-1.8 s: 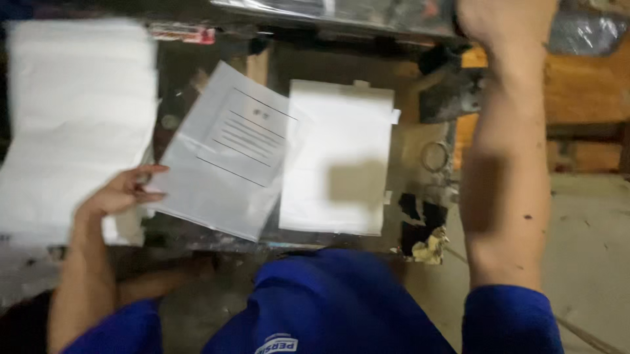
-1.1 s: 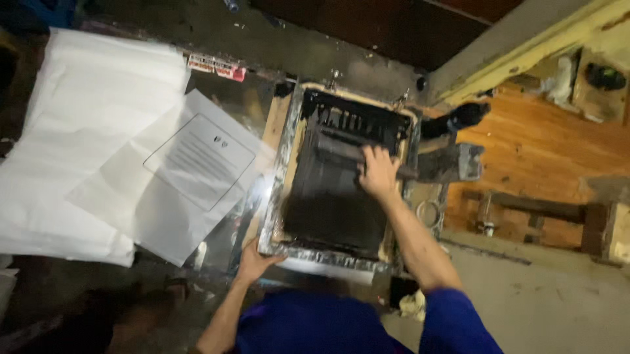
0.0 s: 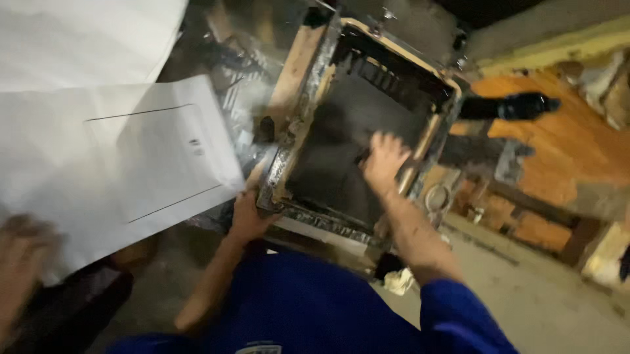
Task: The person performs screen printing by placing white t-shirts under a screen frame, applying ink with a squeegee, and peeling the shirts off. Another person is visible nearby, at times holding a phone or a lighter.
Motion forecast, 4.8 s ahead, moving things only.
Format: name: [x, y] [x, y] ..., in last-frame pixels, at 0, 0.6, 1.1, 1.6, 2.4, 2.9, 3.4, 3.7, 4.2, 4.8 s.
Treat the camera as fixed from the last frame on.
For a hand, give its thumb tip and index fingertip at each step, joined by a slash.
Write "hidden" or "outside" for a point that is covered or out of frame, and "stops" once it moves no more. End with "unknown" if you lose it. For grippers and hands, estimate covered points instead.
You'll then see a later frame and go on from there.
screen printing frame: [359, 138] [374, 157] [419, 142] [503, 116] [362, 137] [360, 144] [362, 131] [364, 137] [385, 159] [526, 108]
ink-stained squeegee: [369, 160] [370, 224] [457, 211] outside [350, 203] [386, 119] [354, 175] [396, 91] [390, 219] outside
translucent white sheet: hidden hidden [354, 173] [214, 112] [214, 112] hidden hidden hidden hidden hidden
translucent white sheet: hidden hidden hidden [409, 228] [409, 228] [409, 228] [409, 228] [409, 228] [409, 228] [359, 173]
left hand: [286, 213]/[263, 198] [297, 225]/[276, 208] [302, 216]/[294, 208] [114, 134]/[106, 94] [287, 220]/[275, 200] [281, 217]/[266, 200] [282, 214]/[258, 190] [284, 212]/[259, 194] [312, 216]/[297, 190] [297, 200]/[301, 196]
right hand: [377, 155]/[377, 136] [371, 240]/[378, 215] unknown

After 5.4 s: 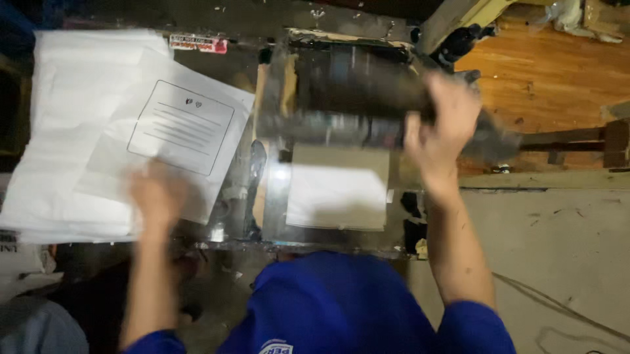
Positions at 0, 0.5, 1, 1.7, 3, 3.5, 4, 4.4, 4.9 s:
screen printing frame: [359, 88] [338, 133] [338, 123] [335, 122] hidden [367, 81] [363, 65] [364, 56] [365, 70]
ink-stained squeegee: [408, 88] [350, 78] [348, 182] [351, 80] hidden [439, 69] [455, 44] [446, 27] [449, 48]
translucent white sheet: [338, 189] hidden hidden hidden [288, 142] [133, 188] [133, 188] hidden hidden
left hand: [165, 172]/[145, 165] [292, 213]/[276, 210] [289, 204]/[267, 187] [290, 212]/[271, 208] [225, 181]/[222, 175] [289, 196]/[277, 179] [296, 212]/[289, 202] [297, 201]/[293, 193] [297, 199]/[288, 185]
right hand: [410, 112]/[422, 85] [350, 93]/[350, 75] [351, 190]/[349, 166] [355, 92]/[352, 71] unknown

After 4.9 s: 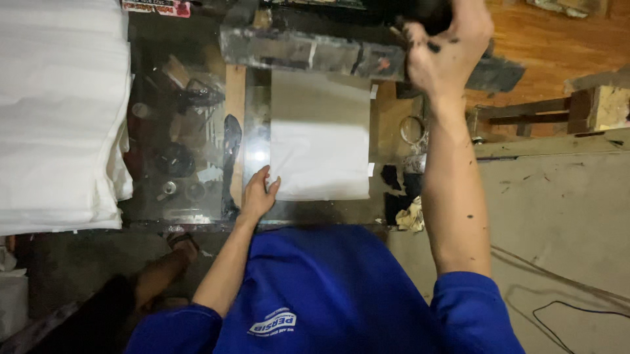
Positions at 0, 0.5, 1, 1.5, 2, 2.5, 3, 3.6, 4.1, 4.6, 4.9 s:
screen printing frame: [345, 37] [317, 106] [314, 106] [316, 101] [317, 105] [316, 109] [343, 42] [345, 19] [349, 64] [318, 109] [314, 105]
ink-stained squeegee: [433, 14] [333, 122] [328, 79] [331, 163] [325, 30] [324, 8] [331, 5] stops
translucent white sheet: [321, 136] [321, 136] [321, 136] [321, 136] [321, 136] [321, 136] [321, 136] [325, 134] [171, 130] [53, 194] hidden
ink-stained metal can: [426, 66] [426, 66] [426, 66] [426, 66] [426, 66] [426, 66] [426, 66] [426, 66] [426, 66] [422, 68] [430, 52]
left hand: [277, 181]/[268, 166] [273, 194]/[254, 176] [278, 193]/[262, 184] [270, 194]/[250, 188] [271, 195]/[255, 184] [270, 195]/[259, 183] [282, 182]/[273, 159] [282, 173]/[276, 173] [84, 142]/[59, 147] [279, 195]/[266, 187] [276, 192]/[262, 188]
right hand: [414, 18]/outside [332, 133]/[329, 115] [328, 96]/[329, 71] [337, 167]/[329, 152] [329, 51]/[327, 32] [322, 56]/[331, 26] [417, 41]/[416, 44] outside [410, 80]/[407, 83] [404, 80]/[447, 83] [415, 71]/[451, 57]

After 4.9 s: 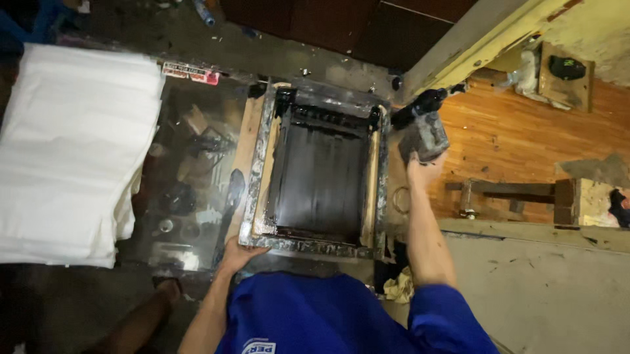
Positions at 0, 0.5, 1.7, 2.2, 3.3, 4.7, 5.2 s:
ink-stained metal can: [424, 139] [399, 155] [403, 147] [422, 146] stops
small black rag: hidden hidden hidden hidden [395, 252] [344, 194] [327, 208]
left hand: [271, 249]/[259, 243] [273, 248]/[262, 242] [276, 250]/[263, 244] [270, 249]/[262, 244] [261, 249]/[246, 230] [247, 237]/[251, 236] [251, 228]/[249, 231]
right hand: [411, 152]/[442, 145] [384, 157]/[392, 131] [397, 151]/[405, 133] [415, 157]/[436, 153] [405, 255]/[405, 247] [339, 189]/[348, 182] [322, 212]/[323, 207]

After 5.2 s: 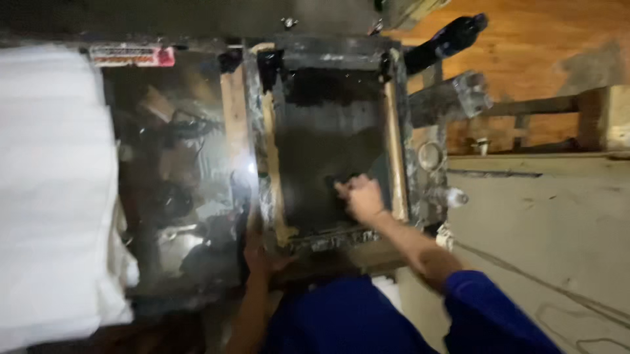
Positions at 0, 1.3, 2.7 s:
small black rag: [343, 185] [351, 148] [349, 140]
left hand: [273, 238]/[271, 240] [277, 237]/[273, 235] [298, 249]/[274, 237]
right hand: [346, 201]/[346, 194] [347, 164]/[356, 155] [349, 144]/[346, 139]

